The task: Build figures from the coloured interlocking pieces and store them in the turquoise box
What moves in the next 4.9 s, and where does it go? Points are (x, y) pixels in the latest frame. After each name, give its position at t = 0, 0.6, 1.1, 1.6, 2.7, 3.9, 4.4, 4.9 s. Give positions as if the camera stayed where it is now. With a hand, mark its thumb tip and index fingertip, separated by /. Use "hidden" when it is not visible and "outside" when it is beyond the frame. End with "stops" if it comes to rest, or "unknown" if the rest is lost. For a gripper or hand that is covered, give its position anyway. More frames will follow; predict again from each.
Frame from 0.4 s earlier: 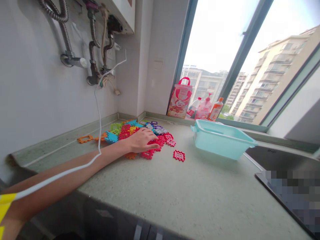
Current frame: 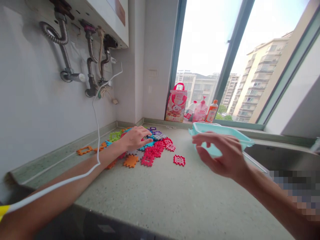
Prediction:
pinkish-red square patterned piece: hidden (126, 135) (129, 129) (164, 168) stops
left hand: (153, 141)/(153, 138) (127, 141)/(128, 133) (134, 135)/(132, 129) (161, 162)/(164, 151) unknown
right hand: (191, 151)/(187, 143) (185, 158)/(179, 152) (184, 161)/(178, 154) (184, 162)/(180, 157) (180, 160)/(178, 151) (190, 156)/(186, 154) (189, 162)/(193, 168) (189, 164)/(193, 169)

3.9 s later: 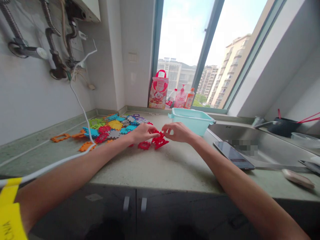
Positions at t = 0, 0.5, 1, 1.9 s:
small red square frame piece: (162, 135) (159, 136) (159, 137) (158, 142)
red interlocking figure base: (159, 142) (160, 143) (158, 143) (157, 149)
left hand: (159, 135)/(158, 135) (155, 140)/(155, 140) (154, 138)/(155, 138) (141, 170)/(142, 153)
right hand: (165, 133)/(162, 133) (164, 138)/(168, 142) (164, 139)/(168, 143) (171, 186)/(180, 201)

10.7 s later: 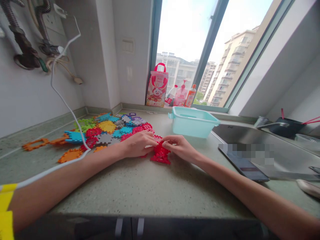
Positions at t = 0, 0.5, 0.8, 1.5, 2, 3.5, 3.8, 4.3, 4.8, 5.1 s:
small red square frame piece: (162, 147) (162, 147) (163, 150) (166, 139) (169, 140) hidden hidden hidden (172, 140) (172, 140)
red interlocking figure base: (161, 156) (160, 156) (160, 157) (158, 153) stops
left hand: (153, 147)/(156, 152) (155, 147)/(154, 153) (156, 149)/(154, 154) (154, 145)/(156, 145) (154, 152)/(158, 150) (156, 156)/(154, 151) (156, 156)/(155, 151) (156, 156)/(153, 152) (152, 137)/(156, 127) (148, 129)/(151, 122)
right hand: (162, 144)/(159, 145) (162, 144)/(161, 148) (161, 145)/(163, 149) (170, 135)/(167, 135) (173, 137)/(169, 138) (162, 157)/(162, 150) (162, 157)/(162, 151) (169, 157)/(168, 142) (220, 150)/(232, 138) (220, 150)/(233, 139)

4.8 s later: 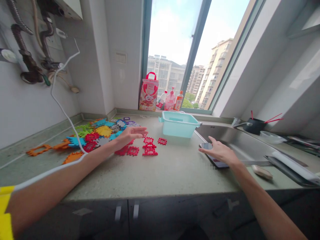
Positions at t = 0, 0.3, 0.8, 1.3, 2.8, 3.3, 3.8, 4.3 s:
left hand: (144, 139)/(148, 131) (141, 133)/(144, 127) (142, 130)/(142, 127) (137, 123)/(141, 126) (139, 136)/(157, 134) (139, 139)/(158, 135) (144, 144)/(160, 135) (140, 135)/(139, 136)
right hand: (200, 147)/(210, 137) (201, 147)/(211, 137) (201, 147)/(211, 140) (204, 149)/(215, 141) (159, 141)/(154, 140) (160, 141)/(154, 141) (164, 133)/(156, 144) (162, 140)/(157, 139)

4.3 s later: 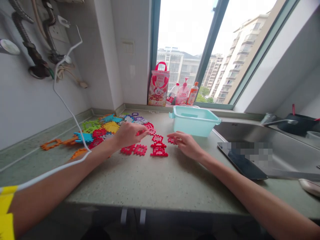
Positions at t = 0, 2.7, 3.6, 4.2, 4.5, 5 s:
small red square frame piece: (173, 140) (173, 140) (173, 133) (158, 141) stops
red toothed square piece: (127, 150) (127, 150) (127, 150) (131, 141) (133, 139) (143, 133)
left hand: (148, 133)/(147, 134) (142, 142)/(138, 143) (133, 143)/(135, 133) (134, 138)/(137, 134) (138, 135)/(139, 130) (151, 133)/(149, 127)
right hand: (173, 139)/(167, 137) (187, 124)/(174, 116) (174, 132)/(170, 132) (161, 141)/(158, 141) (163, 135)/(160, 132) (158, 137)/(156, 136)

